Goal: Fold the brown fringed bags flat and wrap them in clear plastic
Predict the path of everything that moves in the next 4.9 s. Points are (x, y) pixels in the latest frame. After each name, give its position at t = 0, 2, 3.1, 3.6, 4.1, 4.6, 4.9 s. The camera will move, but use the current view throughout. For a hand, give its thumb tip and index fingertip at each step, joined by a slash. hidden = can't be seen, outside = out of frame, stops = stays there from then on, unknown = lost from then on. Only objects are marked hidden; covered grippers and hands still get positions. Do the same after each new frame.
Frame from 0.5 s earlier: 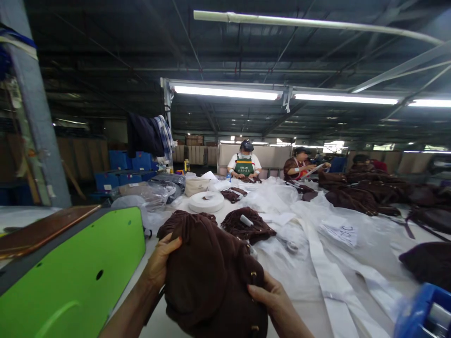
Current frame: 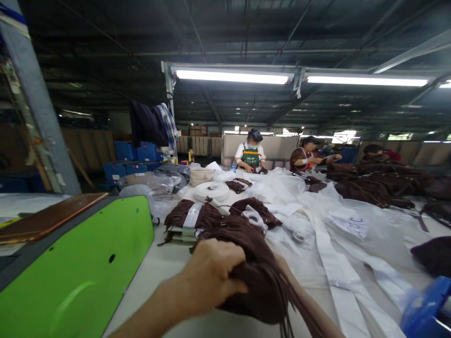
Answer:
brown fringed bag: (247, 270) (218, 300) (220, 317) (221, 319) (220, 317) (218, 315) (217, 310)
left hand: (243, 291)/(237, 279) (228, 317)/(211, 315) (194, 321)/(180, 299) (197, 336)/(197, 314) (193, 331)/(210, 301) outside/(177, 318) outside
right hand: (257, 255)/(256, 256) (232, 321)/(237, 328) (222, 298)/(232, 299) (250, 324)/(235, 305) (250, 323)/(234, 322) outside/(229, 331) outside/(230, 331)

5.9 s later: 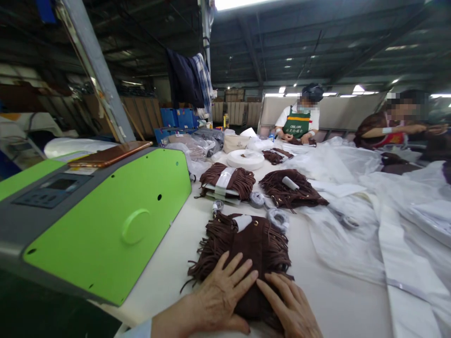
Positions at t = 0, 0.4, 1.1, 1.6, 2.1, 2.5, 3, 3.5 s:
brown fringed bag: (245, 263) (245, 261) (246, 252) (243, 246) (244, 241) (249, 237) (246, 236) (247, 250)
left hand: outside/(257, 274) (238, 309)/(253, 276) (236, 295)/(250, 272) (236, 268)/(250, 265) (228, 250)/(246, 250) (238, 246)/(242, 245) (251, 256)/(256, 247) (243, 290)/(249, 273)
right hand: (270, 315)/(259, 282) (275, 315)/(254, 290) (270, 298)/(253, 282) (317, 294)/(298, 268) unknown

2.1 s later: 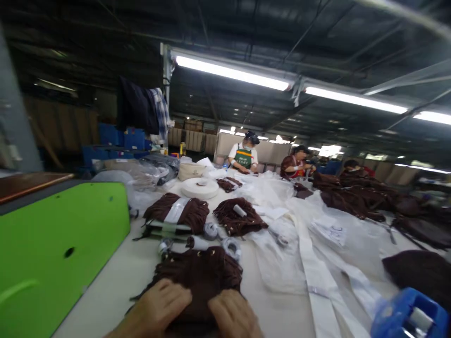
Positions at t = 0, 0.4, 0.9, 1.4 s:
brown fringed bag: (196, 286) (201, 280) (198, 280) (198, 298)
left hand: (175, 306)/(198, 298) (189, 296)/(193, 293) (202, 305)/(208, 291) outside/(200, 329)

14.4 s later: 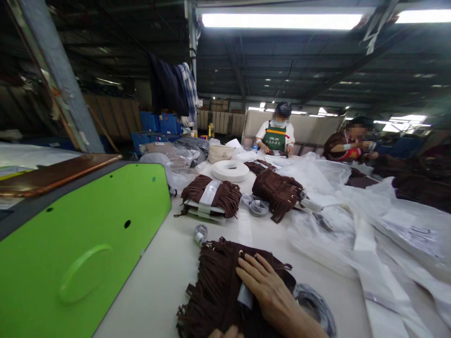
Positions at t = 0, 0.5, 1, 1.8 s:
brown fringed bag: (233, 293) (237, 297) (239, 300) (241, 304)
right hand: (259, 288)/(233, 271) (268, 281)/(248, 258) (276, 277)/(269, 280) (291, 332)/(279, 336)

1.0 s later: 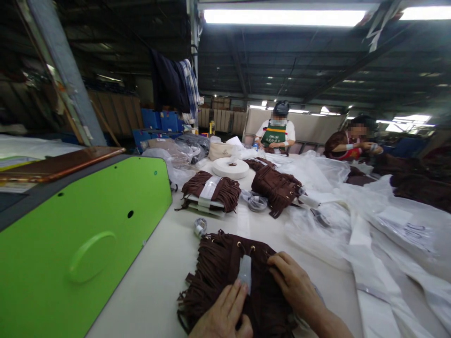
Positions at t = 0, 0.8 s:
right hand: (272, 267)/(265, 270) (284, 316)/(273, 319)

